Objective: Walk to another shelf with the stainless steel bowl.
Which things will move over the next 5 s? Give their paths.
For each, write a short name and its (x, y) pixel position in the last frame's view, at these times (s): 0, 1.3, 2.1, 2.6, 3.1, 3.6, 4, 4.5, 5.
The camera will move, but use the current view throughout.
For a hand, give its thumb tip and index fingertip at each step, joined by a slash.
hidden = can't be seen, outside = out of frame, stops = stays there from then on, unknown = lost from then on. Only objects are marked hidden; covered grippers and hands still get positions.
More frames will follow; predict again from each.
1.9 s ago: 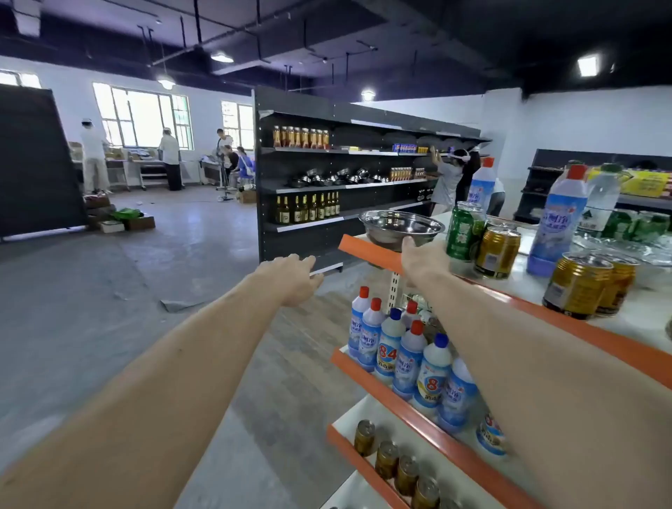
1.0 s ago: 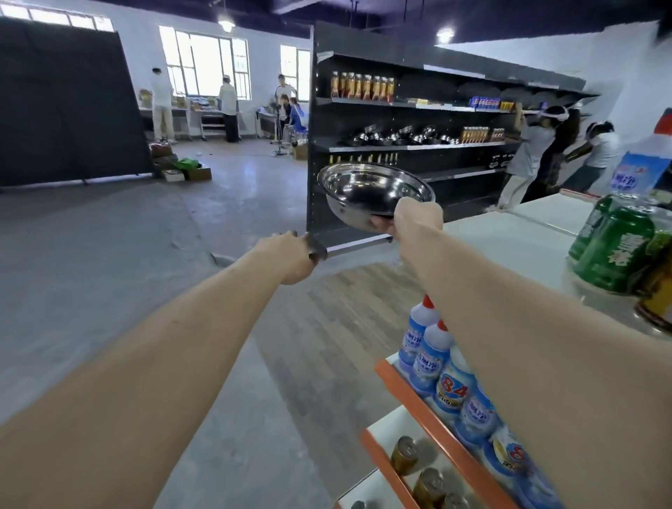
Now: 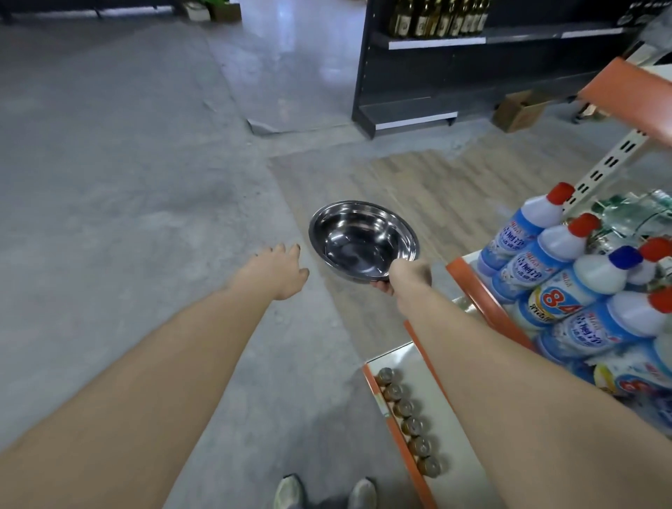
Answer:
stainless steel bowl: (363, 240) (357, 151) (353, 79) (372, 40) (434, 28) (462, 10) outside outside outside
left hand: (302, 266)/(290, 249) (315, 185)/(308, 178) (322, 111)/(316, 114) (346, 69)/(342, 74) (403, 53)/(398, 57) (430, 34)/(425, 35) (438, 17)/(434, 20) (449, 8)/(444, 9) outside
right hand: (396, 274)/(397, 266) (385, 200)/(391, 195) (376, 128)/(384, 128) (392, 89)/(399, 92) (444, 72)/(447, 75) (471, 49)/(471, 54) (476, 30)/(477, 35) (484, 18)/(484, 23) (495, 3)/(494, 7)

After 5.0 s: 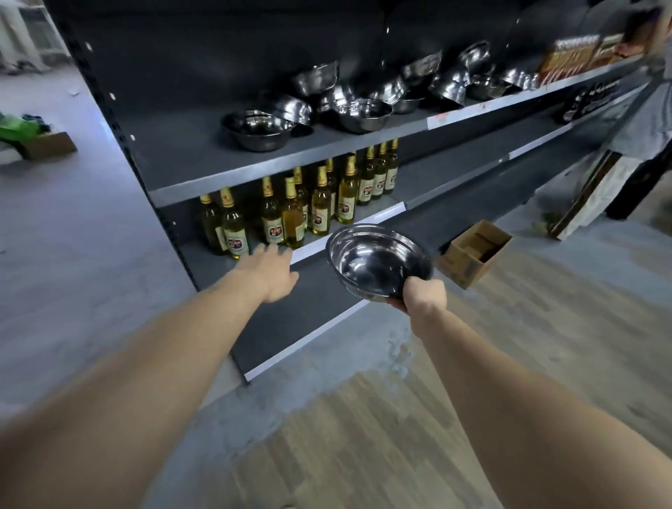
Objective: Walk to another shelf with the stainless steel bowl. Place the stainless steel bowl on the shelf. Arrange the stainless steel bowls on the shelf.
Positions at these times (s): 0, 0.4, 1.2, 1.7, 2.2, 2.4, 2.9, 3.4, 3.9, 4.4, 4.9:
stainless steel bowl: (378, 262) (343, 188) (230, 131) (202, 134) (188, 141) stops
left hand: (296, 270)/(287, 249) (268, 194)/(257, 175) (193, 158)/(164, 141) (161, 165)/(137, 161) (142, 159)/(120, 154) (142, 158)/(120, 154) (146, 160)/(126, 159) (161, 146)/(144, 150) (230, 127)/(215, 123) (284, 111)/(270, 108) (299, 93)/(282, 90)
right hand: (409, 293)/(409, 281) (371, 205)/(371, 203) (265, 133)/(265, 136) (238, 140)/(235, 135) (224, 146)/(220, 142) (223, 148)/(219, 144) (218, 148)/(215, 148) (235, 142)/(229, 141) (295, 130)/(290, 132) (332, 106)/(330, 111) (336, 49)/(333, 78)

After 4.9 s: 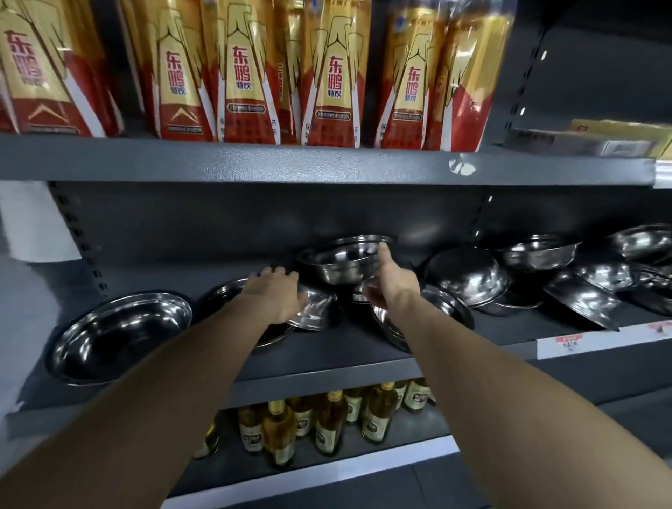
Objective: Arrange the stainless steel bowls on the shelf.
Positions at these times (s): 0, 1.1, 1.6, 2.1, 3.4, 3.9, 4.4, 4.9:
stainless steel bowl: (344, 259) (330, 245) (194, 258) (107, 326) (113, 339) stops
stainless steel bowl: (309, 307) (309, 307) (309, 307) (309, 307) (309, 307) (309, 307) (299, 294) (294, 292)
left hand: (305, 290)/(291, 275) (267, 283)/(253, 263) (125, 303)/(105, 274) (6, 347)/(1, 320) (102, 332)/(109, 311) (238, 302)/(240, 287) (275, 284)/(263, 272) (280, 279)/(255, 266)
right hand: (378, 241)/(369, 274) (367, 260)/(358, 275) (250, 266)/(244, 279) (177, 300)/(173, 325) (228, 305)/(225, 315) (327, 304)/(320, 318) (328, 282)/(323, 307) (314, 283)/(317, 307)

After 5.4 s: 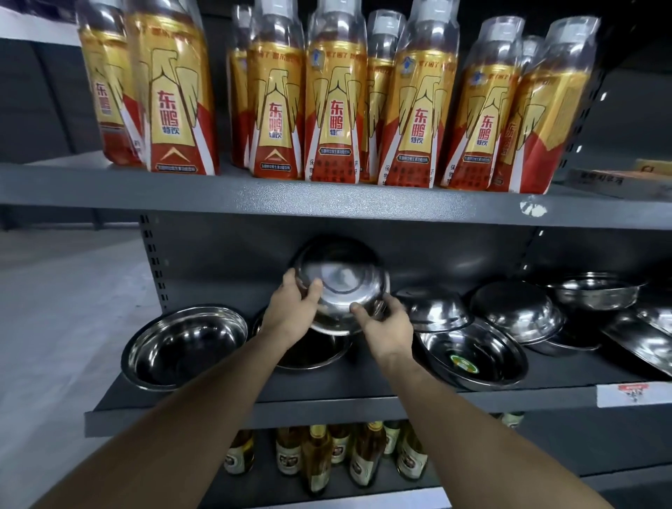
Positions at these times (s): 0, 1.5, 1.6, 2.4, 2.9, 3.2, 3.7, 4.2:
stainless steel bowl: (340, 284) (333, 292) (312, 292) (197, 334) (189, 345) stops
stainless steel bowl: (304, 341) (304, 341) (304, 341) (304, 341) (304, 341) (289, 333) (304, 334) (337, 332)
left hand: (317, 278)/(299, 272) (228, 302)/(217, 284) (208, 301)/(197, 285) (127, 323)/(118, 311) (144, 322)/(139, 319) (211, 318)/(206, 309) (275, 329)/(269, 319) (321, 325)/(305, 315)
right hand: (353, 304)/(380, 295) (370, 310)/(368, 308) (347, 309)/(343, 306) (222, 329)/(246, 313) (240, 321)/(247, 318) (305, 324)/(314, 324) (335, 354)/(338, 355) (363, 349)/(361, 354)

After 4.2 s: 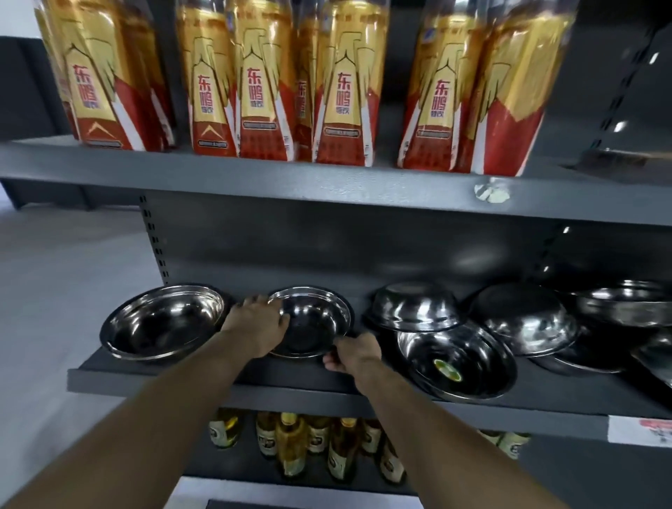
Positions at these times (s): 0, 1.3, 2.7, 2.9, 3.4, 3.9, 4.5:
stainless steel bowl: (415, 306) (418, 305) (434, 308) (435, 304) (334, 290) (302, 313) (301, 326)
left hand: (286, 312)/(276, 301) (405, 293)/(382, 294) (380, 275)/(377, 284) (350, 286)/(345, 271) (252, 276)/(246, 262) (239, 283)/(233, 272) (292, 284)/(289, 274)
right hand: (334, 341)/(333, 346) (440, 296)/(448, 311) (483, 337)/(471, 338) (482, 330)/(469, 333) (370, 308)/(360, 310) (339, 313)/(338, 321) (367, 320)/(385, 318)

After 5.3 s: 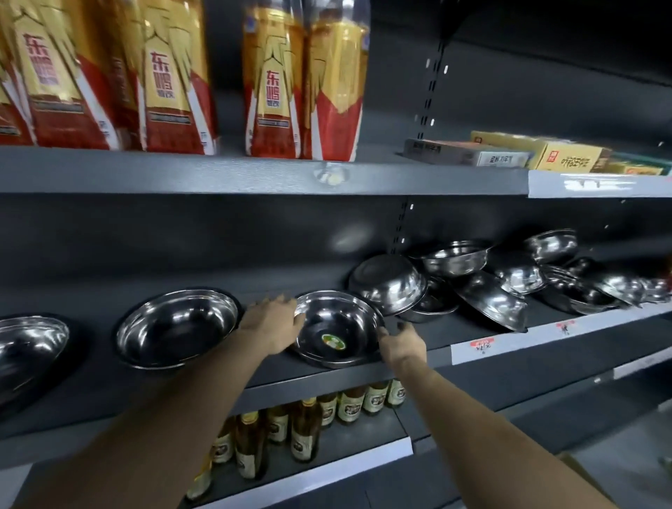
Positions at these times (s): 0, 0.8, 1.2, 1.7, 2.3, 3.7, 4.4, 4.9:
steel bowl with green sticker: (336, 329) (309, 293) (224, 293) (184, 316) (184, 328) stops
steel bowl with green sticker: (387, 283) (387, 283) (387, 283) (387, 283) (387, 283) (384, 286) (349, 281) (336, 270)
left hand: (303, 312)/(293, 306) (235, 311)/(218, 297) (143, 322)/(125, 307) (86, 339)/(64, 320) (161, 309)/(148, 297) (369, 273)/(349, 282) (317, 260)/(298, 275) (287, 244)/(295, 268)
right hand: (380, 328)/(398, 328) (346, 301)/(342, 312) (269, 296)/(262, 312) (224, 313)/(218, 331) (243, 313)/(241, 331) (404, 268)/(409, 274) (373, 272)/(381, 257) (386, 265)/(374, 273)

